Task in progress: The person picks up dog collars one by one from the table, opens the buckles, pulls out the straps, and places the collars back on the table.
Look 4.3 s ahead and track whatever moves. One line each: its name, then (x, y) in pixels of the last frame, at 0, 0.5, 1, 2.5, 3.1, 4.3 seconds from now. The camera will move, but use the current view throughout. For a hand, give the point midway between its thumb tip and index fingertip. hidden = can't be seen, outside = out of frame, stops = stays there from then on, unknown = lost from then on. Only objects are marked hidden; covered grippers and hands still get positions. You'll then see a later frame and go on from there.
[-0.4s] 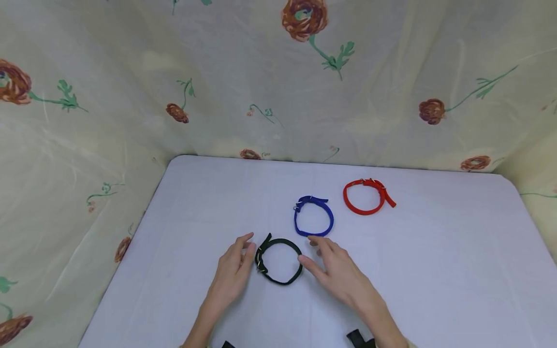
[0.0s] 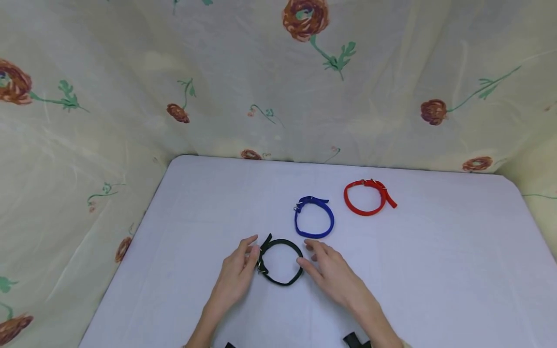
dark green dog collar: (280, 261) (284, 262) (286, 264) (292, 261) (292, 260) (298, 266)
left hand: (270, 236) (274, 238) (274, 239) (285, 240) (287, 241) (300, 251)

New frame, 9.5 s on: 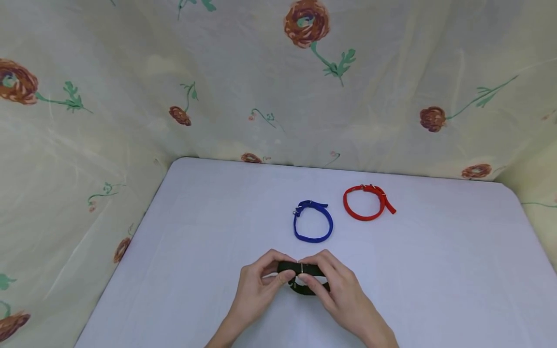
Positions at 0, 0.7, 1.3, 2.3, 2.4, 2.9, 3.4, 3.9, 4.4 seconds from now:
left hand: (305, 260) (300, 253) (305, 258) (310, 265) (311, 267) (314, 267) (314, 268) (313, 264) (309, 258)

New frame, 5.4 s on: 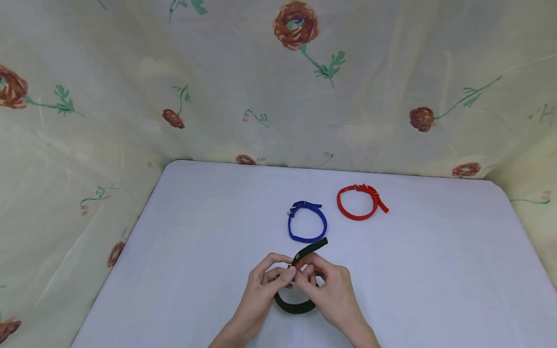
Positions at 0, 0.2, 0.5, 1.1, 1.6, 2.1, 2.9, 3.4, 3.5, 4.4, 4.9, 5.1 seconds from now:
right hand: (305, 265) (305, 264) (303, 264) (307, 265) (308, 259) (306, 259) (311, 254) (318, 252) stops

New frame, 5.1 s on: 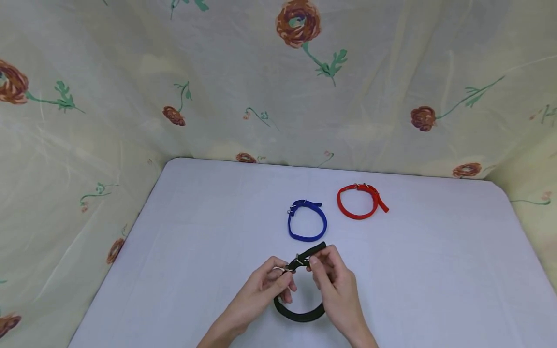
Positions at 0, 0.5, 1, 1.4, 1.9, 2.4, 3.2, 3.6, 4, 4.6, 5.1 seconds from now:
dark green dog collar: (300, 289) (297, 291) (297, 291) (294, 292) (296, 290) (295, 294) (298, 295) (299, 321) (302, 313) (303, 280) (305, 255)
left hand: (304, 265) (303, 267) (302, 266) (300, 265) (300, 263) (299, 264) (299, 266) (290, 262) (271, 251) (240, 240) (241, 235)
right hand: (318, 252) (317, 252) (316, 252) (314, 253) (319, 251) (315, 254) (325, 249) (342, 242) (358, 231) (385, 229) (396, 236)

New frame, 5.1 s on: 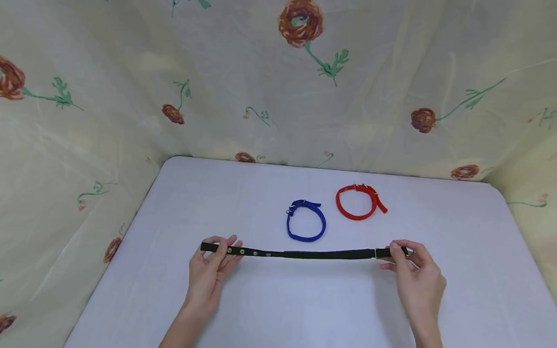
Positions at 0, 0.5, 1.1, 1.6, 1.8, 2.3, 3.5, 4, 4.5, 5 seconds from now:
left hand: (240, 235) (245, 238) (248, 233) (247, 234) (247, 234) (247, 235) (259, 214) (277, 208) (292, 206) (300, 208)
right hand: (395, 236) (394, 244) (391, 243) (392, 247) (391, 247) (391, 247) (381, 227) (357, 220) (343, 215) (334, 213)

